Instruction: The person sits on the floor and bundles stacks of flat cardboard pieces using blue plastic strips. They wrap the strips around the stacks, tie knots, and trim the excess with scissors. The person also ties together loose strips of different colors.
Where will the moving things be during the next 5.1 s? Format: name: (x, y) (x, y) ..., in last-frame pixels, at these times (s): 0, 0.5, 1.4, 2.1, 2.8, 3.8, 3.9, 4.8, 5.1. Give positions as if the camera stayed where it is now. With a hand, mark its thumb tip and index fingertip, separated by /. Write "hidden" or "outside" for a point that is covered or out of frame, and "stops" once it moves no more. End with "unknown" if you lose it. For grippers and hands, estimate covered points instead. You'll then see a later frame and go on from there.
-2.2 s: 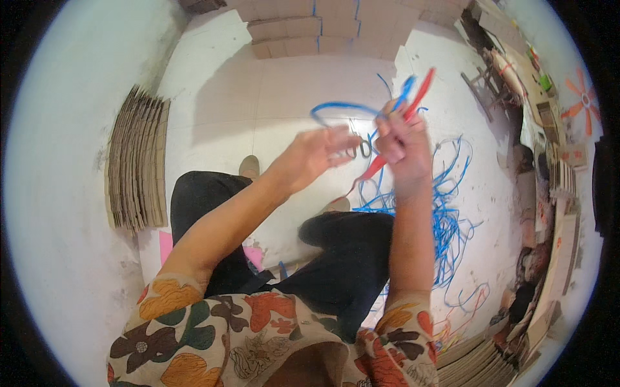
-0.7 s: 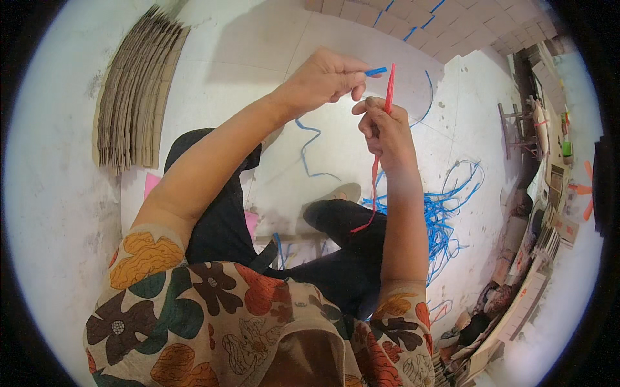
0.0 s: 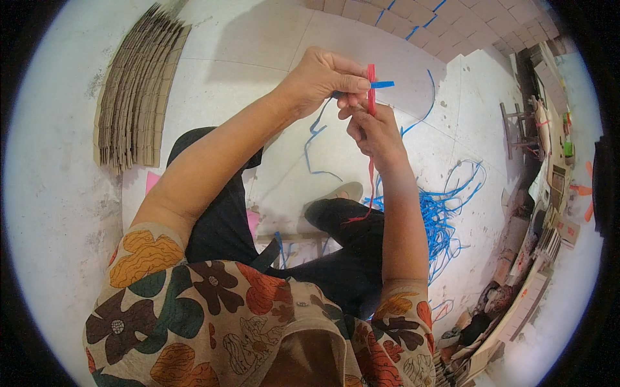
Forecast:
blue plastic strip: (315, 128) (306, 114) (325, 135) (307, 136) (332, 129) (314, 148) (316, 148) (309, 128) (310, 134)
red plastic strip: (372, 164) (365, 107) (378, 158) (371, 157) (349, 162) (386, 163) (388, 164) (387, 171) (388, 173)
left hand: (367, 85)/(369, 82) (342, 48)/(336, 56) (372, 104)/(367, 105) (364, 86)/(358, 93) (366, 79)/(363, 84) (362, 95)/(371, 100) (362, 102)/(372, 103) (348, 94)/(350, 93) (338, 94)/(342, 95)
right hand: (357, 102)/(344, 112) (368, 108)/(369, 96) (381, 98)/(381, 93) (379, 99)/(374, 107) (371, 98)/(364, 106) (377, 107)/(393, 128) (378, 108)/(393, 128) (386, 113)/(403, 134) (419, 122)/(426, 143)

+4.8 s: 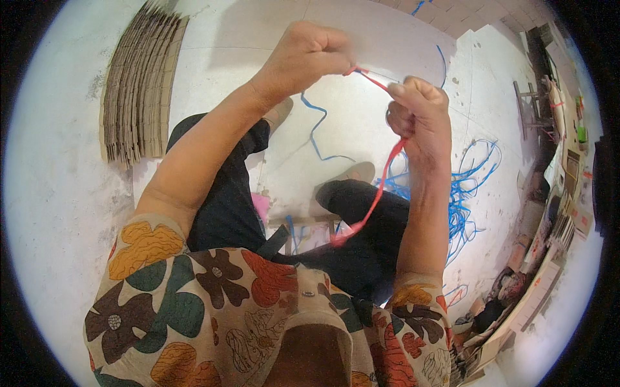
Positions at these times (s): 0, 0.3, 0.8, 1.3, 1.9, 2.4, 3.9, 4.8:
blue plastic strip: (312, 107) (313, 113) (343, 106) (239, 19) (295, 70) stops
red plastic strip: (396, 150) (397, 152) (393, 150) (398, 71) (385, 112) stops
blue plastic strip: (445, 74) (445, 74) (445, 74) (445, 74) (445, 74) (422, 68) (342, 240) (185, 1)
left hand: (349, 68)/(352, 68) (337, 69)/(342, 70) (343, 89)/(328, 86) (195, 24)/(198, 19) (234, 85)/(242, 72) (243, 80)/(255, 70) (413, 322)/(410, 316) outside
right hand: (392, 87)/(412, 110) (428, 95)/(437, 119) (402, 93)/(422, 113) (413, 80)/(414, 87) (422, 126)/(423, 122) (431, 116)/(434, 120) (359, 327)/(373, 321) (373, 306)/(375, 306)

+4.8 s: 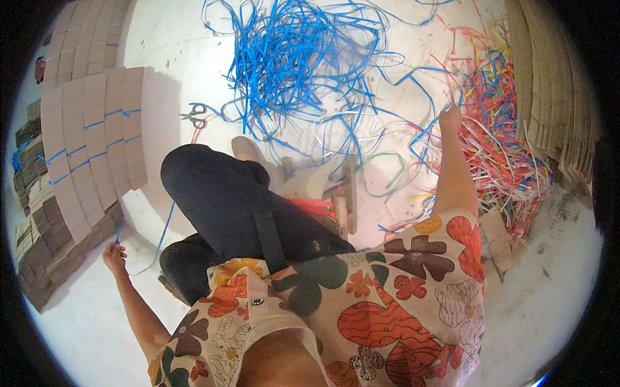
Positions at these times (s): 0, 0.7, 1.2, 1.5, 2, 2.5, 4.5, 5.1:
blue plastic strip: (143, 271) (155, 302) (160, 294) (155, 289) (165, 273) (168, 260) (162, 266) (161, 262)
long red plastic strip from a multicolored tangle: hidden hidden (427, 122) (406, 149) (398, 191) (360, 180) stops
left hand: (115, 244)/(116, 241) (117, 279)/(118, 278) (121, 274)/(122, 273) (125, 264)/(127, 263) (130, 253)/(132, 253) (131, 240)/(132, 239) (133, 251)/(133, 250) (133, 245)/(133, 244)
right hand: (445, 113)/(448, 108) (461, 111)/(462, 108) (393, 143)/(393, 136) (354, 170)/(351, 165) (380, 210)/(378, 207) (389, 174)/(393, 176) (413, 143)/(409, 146) (381, 175)/(384, 171)

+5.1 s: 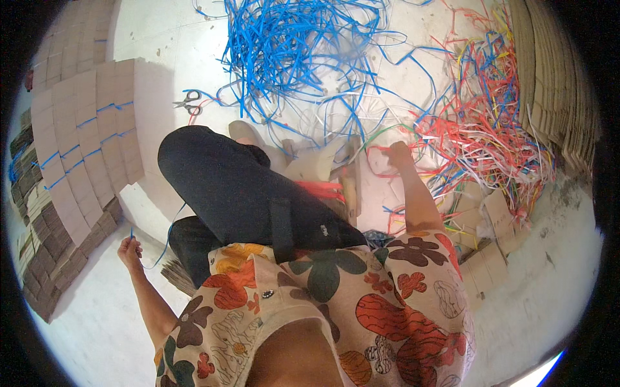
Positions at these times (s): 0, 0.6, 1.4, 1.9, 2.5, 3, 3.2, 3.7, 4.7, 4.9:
blue plastic strip: (163, 253) (163, 264) (159, 198) (144, 256) (164, 263) (156, 249) (146, 247) (145, 242) (149, 253) (154, 262)
green plastic strip: (386, 130) (378, 149) (500, 64) (205, 156) (231, 140) (231, 140) (231, 140) (239, 138) (128, 251) (140, 257)
left hand: (133, 239)/(133, 238) (128, 252)/(128, 251) (119, 191)/(122, 185) (112, 240)/(111, 233) (129, 270)/(130, 265) (140, 246)/(141, 242) (140, 260)/(138, 256) (140, 262)/(140, 258) (122, 243)/(121, 235) (121, 247)/(119, 240)
right hand: (385, 156)/(388, 152) (400, 143)/(399, 144) (510, 79)/(502, 71) (141, 211)/(146, 212) (137, 151)/(139, 149) (242, 121)/(245, 116) (242, 120)/(252, 112) (237, 116)/(245, 111) (123, 232)/(125, 231) (127, 235)/(129, 235)

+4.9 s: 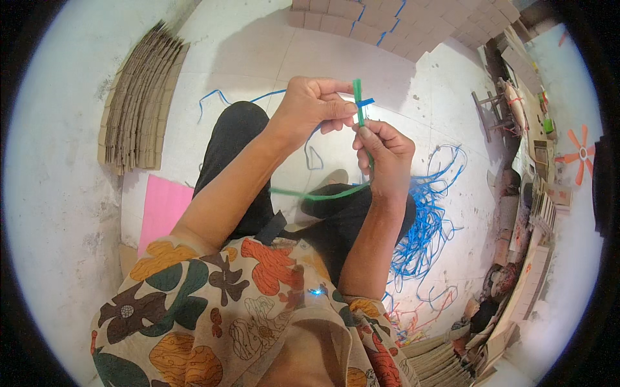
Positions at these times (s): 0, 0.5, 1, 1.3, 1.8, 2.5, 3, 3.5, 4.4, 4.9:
blue plastic strip: (308, 151) (301, 162) (310, 171) (310, 173) (300, 182) (323, 166) (322, 180) (312, 177) (291, 189) (301, 195)
green plastic strip: (366, 184) (365, 192) (364, 134) (369, 136) (377, 191) (361, 130) (356, 193) (379, 194) (365, 204) (361, 207)
left hand: (353, 105)/(357, 99) (348, 107)/(344, 112) (367, 131)/(361, 136) (370, 130)/(366, 140) (364, 154)/(362, 157) (355, 119)/(354, 124) (358, 131)/(360, 135) (353, 145)/(358, 141) (321, 158)/(326, 148) (333, 141)/(336, 140)
right hand: (364, 129)/(359, 125) (361, 145)/(357, 138) (371, 133)/(375, 125) (378, 131)/(381, 126) (383, 136)/(383, 136) (368, 137)/(366, 139) (369, 134)/(374, 154) (365, 140)/(381, 164) (380, 182)/(373, 192) (373, 181)/(366, 191)

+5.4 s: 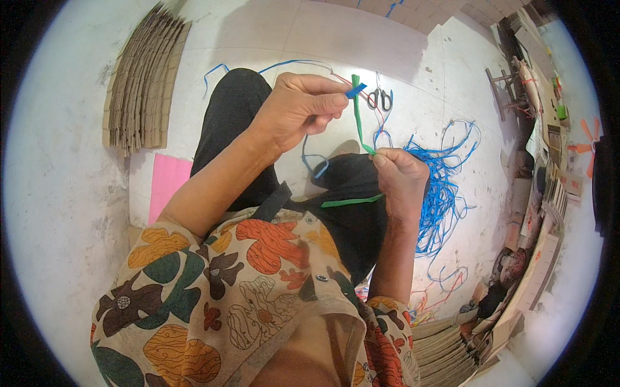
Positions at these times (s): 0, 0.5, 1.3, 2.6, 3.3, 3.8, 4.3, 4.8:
blue plastic strip: (307, 162) (308, 160) (334, 153) (371, 121) (338, 161) (329, 169) (324, 158) (311, 112)
green plastic strip: (379, 169) (374, 166) (374, 125) (372, 113) (366, 169) (375, 159) (402, 152) (403, 186)
left hand: (345, 100)/(348, 94) (349, 105)/(348, 104) (373, 132)/(373, 129) (366, 113)/(366, 117) (371, 111)/(370, 120) (364, 123)/(368, 122) (366, 132)/(369, 129) (307, 109)/(308, 112)

